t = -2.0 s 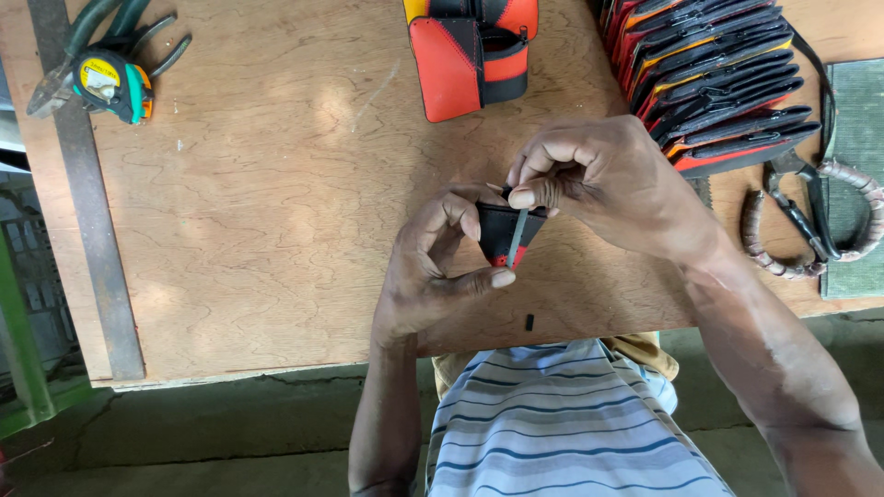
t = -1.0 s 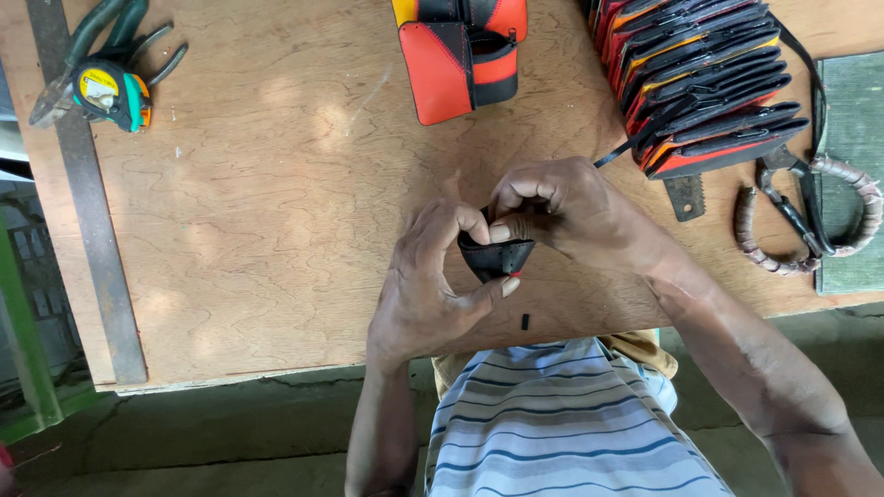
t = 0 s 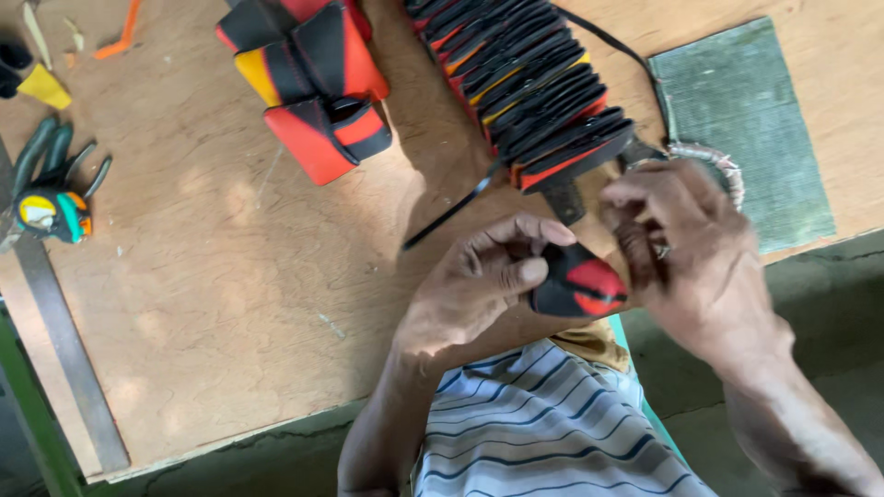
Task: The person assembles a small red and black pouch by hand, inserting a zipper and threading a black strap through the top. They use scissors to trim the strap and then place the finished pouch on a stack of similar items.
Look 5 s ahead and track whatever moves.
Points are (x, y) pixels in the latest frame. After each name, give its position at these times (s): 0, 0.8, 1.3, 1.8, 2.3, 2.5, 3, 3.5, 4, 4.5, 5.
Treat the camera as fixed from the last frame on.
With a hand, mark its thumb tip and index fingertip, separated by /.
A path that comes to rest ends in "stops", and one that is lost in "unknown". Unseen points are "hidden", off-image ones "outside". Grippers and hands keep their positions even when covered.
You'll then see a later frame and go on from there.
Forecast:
small red and black pouch: (576, 282) (621, 234) (427, 180) (386, 199) (391, 204) (395, 205) (391, 202) (373, 196) (371, 226) (409, 231) (399, 278)
large scissors with wrapped handles: (670, 166) (715, 152) (582, 258) (535, 305) (531, 297) (530, 296) (529, 293) (534, 284) (536, 251) stops
short black strap offcut: hidden hidden (404, 229) (366, 249) (371, 256) (375, 256) hidden hidden hidden hidden hidden
left hand: (536, 269)/(555, 238) (559, 229)/(577, 197) (399, 224)/(387, 179) (378, 243)/(349, 195) (386, 248)/(357, 200) (390, 246)/(361, 202) (391, 255)/(363, 203) (391, 254)/(355, 200) (345, 267)/(332, 238) (392, 299)/(389, 284) (325, 300)/(312, 289)
right hand: (608, 220)/(614, 190) (730, 193)/(740, 170) (569, 302)/(589, 288) (527, 350)/(557, 326) (522, 339)/(539, 318) (520, 337)/(537, 316) (525, 331)/(545, 309) (539, 316)/(548, 291) (557, 294)/(555, 232) (431, 276)/(423, 259) (405, 338)/(396, 306)

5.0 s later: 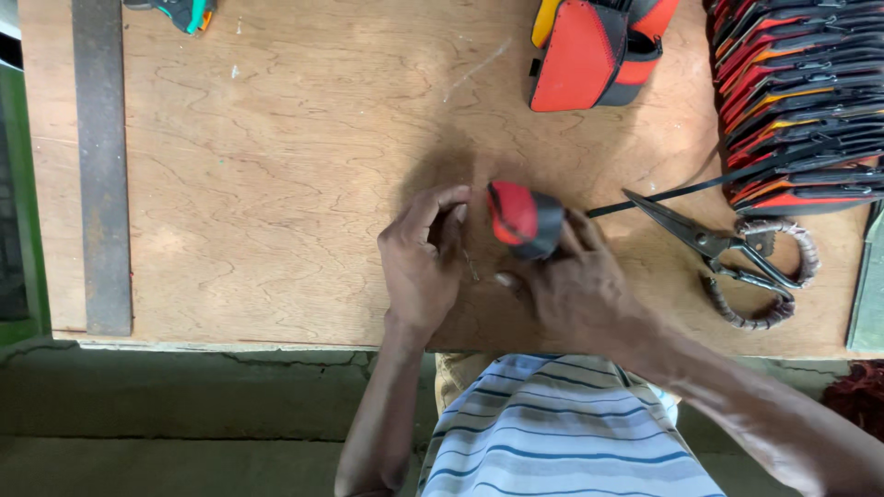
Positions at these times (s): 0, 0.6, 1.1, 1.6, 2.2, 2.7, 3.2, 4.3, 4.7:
small red and black pouch: (525, 220) (539, 179) (531, 164) (509, 166) (494, 181) (497, 197) (510, 199) (513, 211) (526, 167)
left hand: (458, 208)/(463, 189) (457, 228)/(470, 186) (449, 226)/(450, 188) (438, 219)/(425, 182) (437, 215)/(421, 179) (436, 216)/(427, 183) (474, 214)/(462, 187) (464, 214)/(477, 176) (512, 225)/(492, 168)
right hand: (504, 283)/(505, 246) (519, 224)/(520, 203) (531, 203)/(540, 180) (535, 190)/(532, 173) (529, 226)/(514, 191) (524, 246)/(509, 227) (488, 266)/(505, 229) (508, 284)/(512, 245) (517, 231)/(530, 173)

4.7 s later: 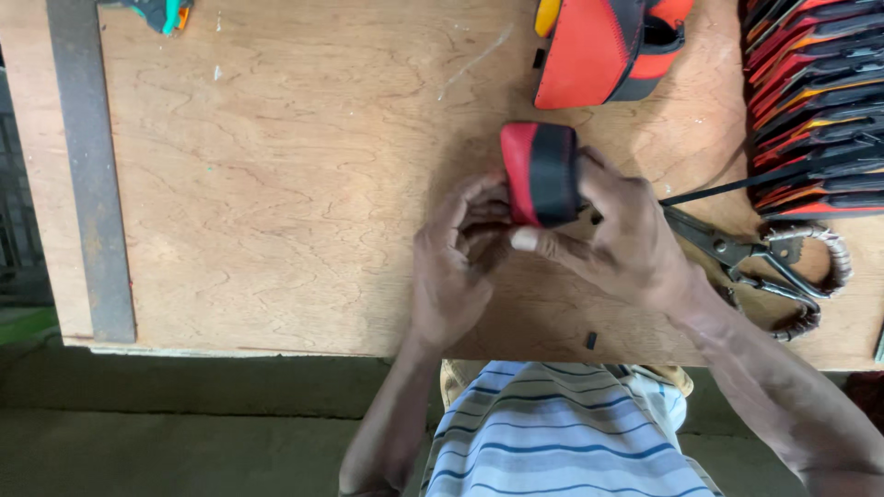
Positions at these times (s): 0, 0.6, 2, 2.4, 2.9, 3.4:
small red and black pouch: (540, 174) (534, 176) (532, 203) (553, 230) (553, 239) (570, 227)
left hand: (521, 235)/(501, 172) (475, 215)/(458, 175) (532, 213)/(512, 182) (561, 231)/(547, 176) (535, 214)/(577, 159) (555, 199)/(592, 148)
right hand: (527, 245)/(544, 181) (559, 227)/(552, 208) (573, 261)/(577, 137) (593, 208)/(607, 172) (581, 201)/(589, 181) (601, 220)/(620, 183)

